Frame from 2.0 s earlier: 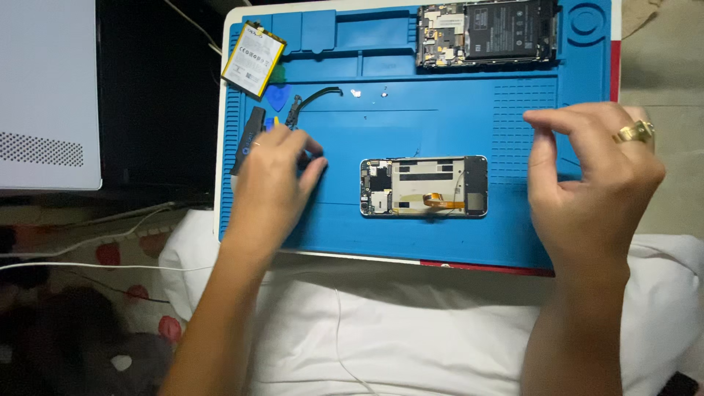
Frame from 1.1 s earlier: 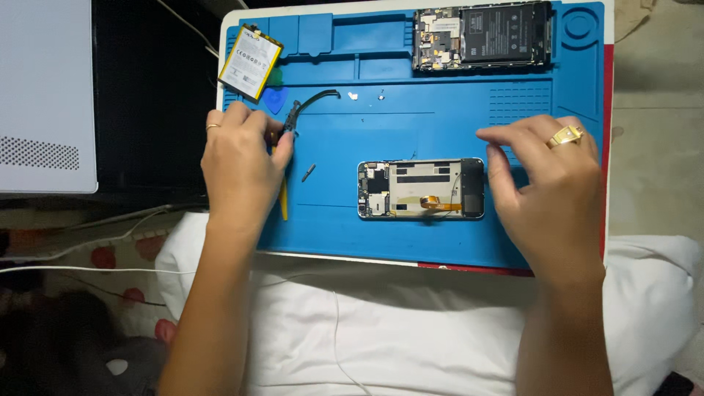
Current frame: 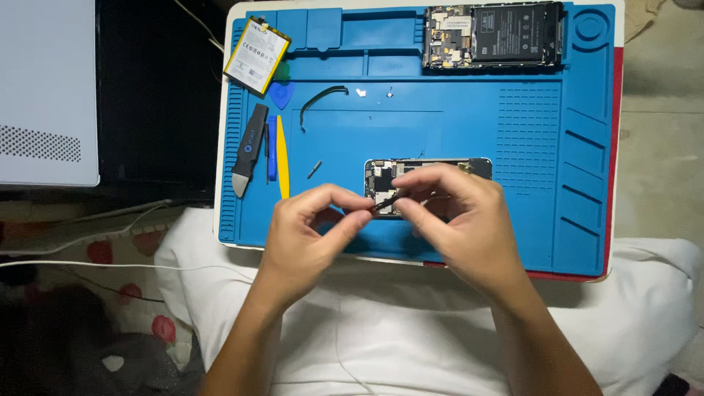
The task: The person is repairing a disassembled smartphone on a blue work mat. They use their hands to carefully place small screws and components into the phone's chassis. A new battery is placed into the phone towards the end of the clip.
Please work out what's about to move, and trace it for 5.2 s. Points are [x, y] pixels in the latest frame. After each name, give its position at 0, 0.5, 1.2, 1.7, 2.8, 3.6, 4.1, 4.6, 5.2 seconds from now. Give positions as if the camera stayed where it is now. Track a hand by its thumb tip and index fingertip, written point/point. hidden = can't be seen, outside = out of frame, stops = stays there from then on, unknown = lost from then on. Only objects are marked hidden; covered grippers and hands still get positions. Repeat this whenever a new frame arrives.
black plastic cover bracket: [387, 201] [395, 216] [373, 190] [372, 189] [373, 188] stops
small metal screwdriver bit: [315, 169] [315, 169] hidden hidden hidden [320, 167] [346, 136] [374, 104] [372, 112]
left hand: [368, 214]/[372, 208] [393, 250]/[386, 201] [378, 224]/[364, 191] [376, 217]/[366, 182] [374, 204]/[368, 189] [318, 175]/[314, 161] [331, 134]/[336, 109] [361, 99]/[363, 101] [361, 109]/[361, 111]
right hand: [399, 202]/[396, 187] [400, 198]/[403, 174] [431, 177]/[428, 162] [390, 212]/[394, 198] [382, 208]/[380, 203] [372, 203]/[382, 204] stops

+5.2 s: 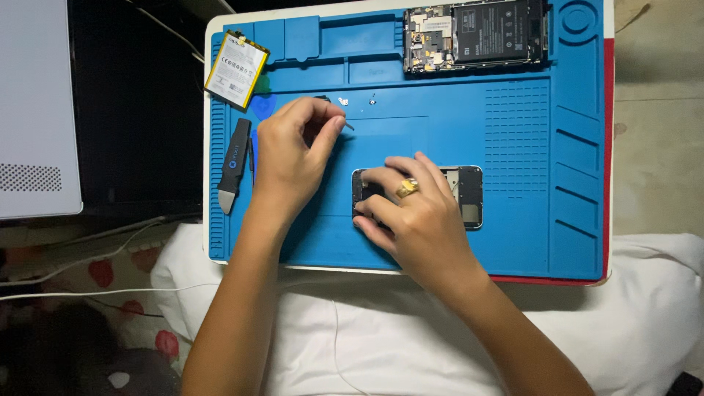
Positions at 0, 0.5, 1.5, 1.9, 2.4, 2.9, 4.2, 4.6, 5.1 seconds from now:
small metal screwdriver bit: [347, 124] [348, 188] [352, 199] [341, 175] [350, 172] hidden hidden hidden hidden
left hand: [339, 119]/[340, 121] [337, 182]/[340, 187] [348, 196]/[347, 198] [333, 172]/[331, 177] [344, 167]/[339, 173] [350, 167]/[354, 162] [360, 170]/[357, 167] [353, 165]/[353, 168] [351, 168]/[359, 167]
right hand: [358, 215]/[365, 211] [354, 209]/[362, 206] [361, 202]/[366, 201] [353, 212]/[360, 191] stops

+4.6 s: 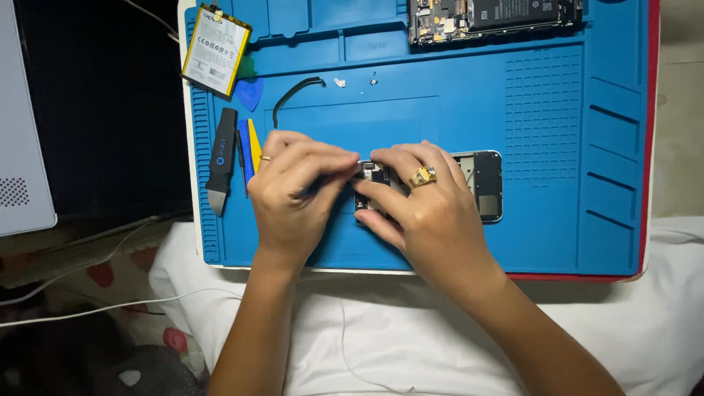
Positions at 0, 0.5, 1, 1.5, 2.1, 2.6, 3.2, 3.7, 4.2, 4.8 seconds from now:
small metal screwdriver bit: hidden hidden hidden hidden hidden hidden hidden [371, 62] [372, 68] [339, 200]
left hand: [354, 158]/[354, 162] [352, 160]/[361, 159] [365, 163]/[358, 166] [353, 157]/[355, 158] [470, 169]/[490, 194] [434, 149]/[404, 160] [426, 128]/[456, 110] [370, 50]/[370, 40] [372, 56]/[371, 45] [338, 193]/[329, 193]
right hand: [357, 204]/[364, 186] [359, 203]/[364, 187] [359, 205]/[364, 185] [359, 203]/[363, 185] [389, 190]/[375, 178] [401, 164]/[408, 165] [364, 198]/[376, 185] [360, 202]/[367, 188] [359, 206]/[365, 185] [374, 238]/[353, 193]

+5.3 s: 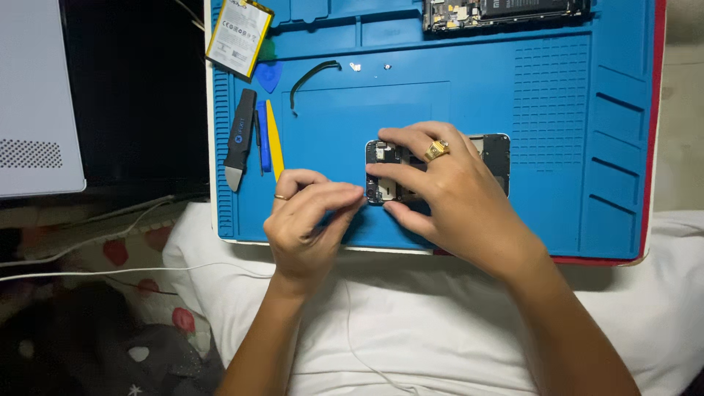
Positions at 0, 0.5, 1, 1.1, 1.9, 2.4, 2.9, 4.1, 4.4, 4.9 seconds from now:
left hand: [360, 194]/[357, 193] [363, 197]/[363, 198] [369, 200]/[371, 200] [367, 198]/[370, 199] [370, 201]/[373, 199] [370, 198]/[369, 197] [366, 199]/[376, 194] [368, 197]/[370, 201] [368, 200]/[369, 201] [373, 201]/[370, 200]

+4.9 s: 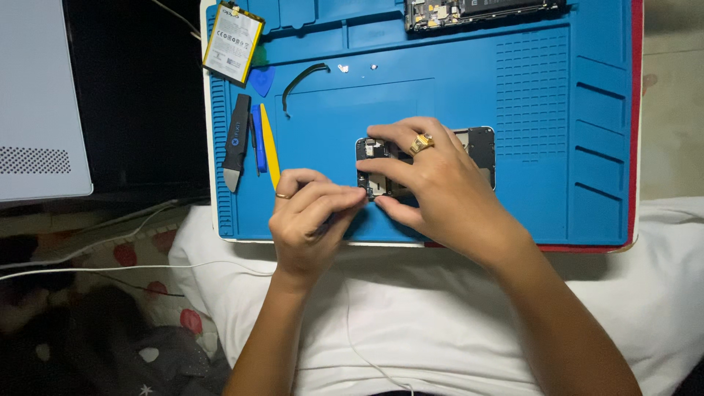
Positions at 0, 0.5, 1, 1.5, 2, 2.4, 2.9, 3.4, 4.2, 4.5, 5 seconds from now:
small metal screwdriver bit: hidden hidden hidden [363, 67] [376, 55] [374, 61] [365, 152] [371, 167] [372, 167] [371, 172] [366, 193]
left hand: [364, 196]/[361, 195] [356, 193]/[360, 190] [354, 193]/[360, 188] [360, 59]/[359, 56] [376, 57]/[375, 49] [372, 59]/[370, 51] [360, 148]/[353, 144] [370, 164]/[364, 159] [370, 163]/[366, 159] [369, 164]/[365, 160] [362, 190]/[358, 190]
right hand: [378, 196]/[361, 166] [376, 196]/[360, 168] [376, 196]/[360, 167] [379, 196]/[361, 168] [378, 199]/[362, 169] [381, 199]/[362, 168] [375, 174]/[379, 150] [376, 166]/[380, 167] [377, 167]/[384, 167] [374, 170]/[375, 160] [381, 174]/[376, 154]

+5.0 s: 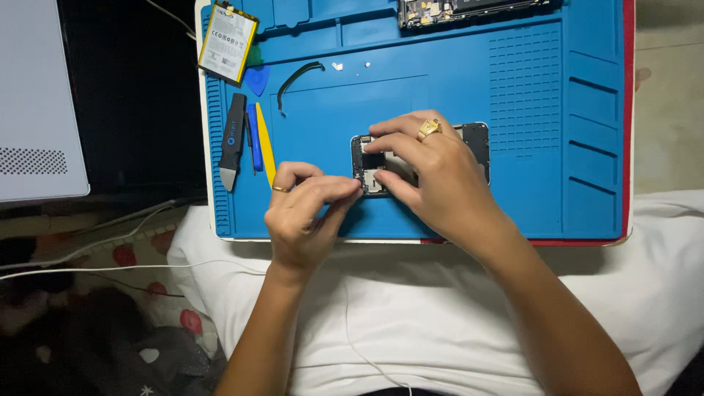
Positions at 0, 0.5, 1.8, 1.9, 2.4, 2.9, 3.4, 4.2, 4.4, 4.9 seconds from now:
left hand: [358, 186]/[353, 187] [358, 190]/[353, 191] [385, 188]/[383, 189] [379, 194]/[379, 190] [353, 192]/[351, 191] [356, 191]/[352, 190] [356, 192]/[353, 191] [361, 195]/[366, 190] stops

